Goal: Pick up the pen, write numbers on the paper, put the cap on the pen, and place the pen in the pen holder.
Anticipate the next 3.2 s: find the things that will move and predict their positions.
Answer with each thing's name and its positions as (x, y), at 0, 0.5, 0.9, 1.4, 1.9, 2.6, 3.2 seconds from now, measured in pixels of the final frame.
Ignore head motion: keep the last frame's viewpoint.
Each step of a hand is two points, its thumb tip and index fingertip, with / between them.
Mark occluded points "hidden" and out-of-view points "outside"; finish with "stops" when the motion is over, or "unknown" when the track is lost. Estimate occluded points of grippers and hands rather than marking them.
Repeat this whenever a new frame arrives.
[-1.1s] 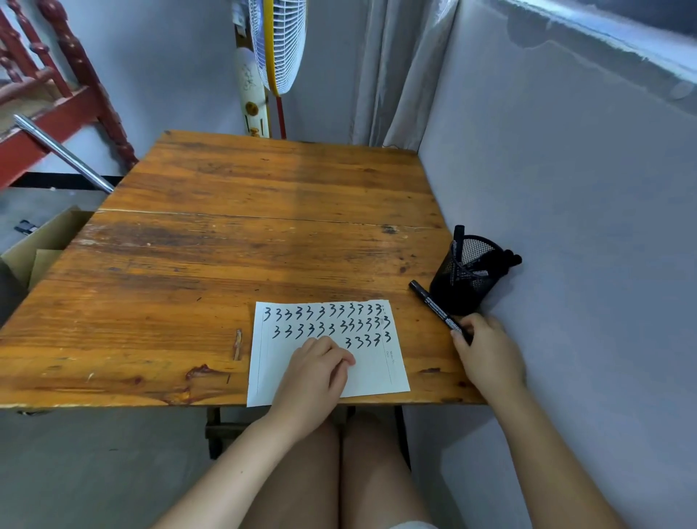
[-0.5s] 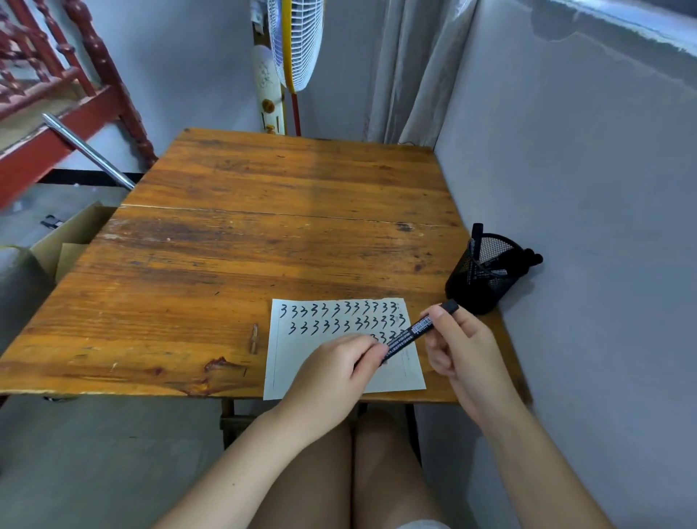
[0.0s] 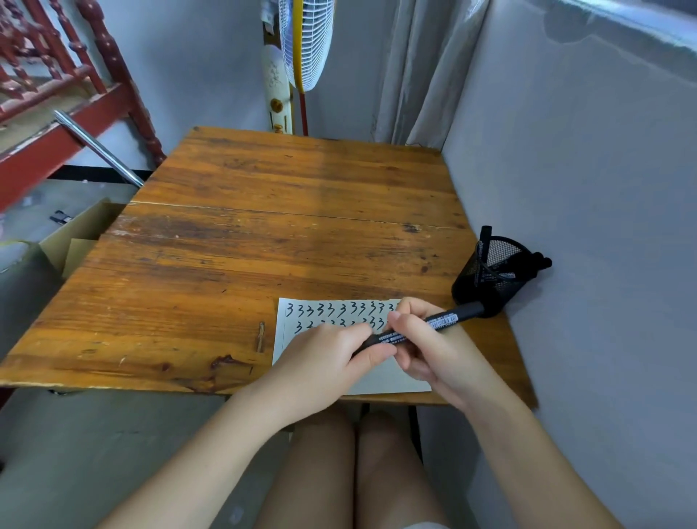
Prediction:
black marker pen: (423, 326) (496, 303) (411, 342) (406, 347) (433, 339) (429, 326) (402, 328)
left hand: (394, 346)/(360, 363) (297, 317)/(270, 354) (350, 357)/(333, 354) (351, 363)/(342, 358) (353, 352)/(347, 347) (373, 329)/(365, 355) (359, 331)/(352, 354)
right hand: (385, 310)/(398, 338) (460, 280)/(472, 306) (389, 325)/(386, 343) (383, 332)/(385, 350) (411, 317)/(406, 342) (387, 305)/(395, 337) (418, 316)/(415, 317)

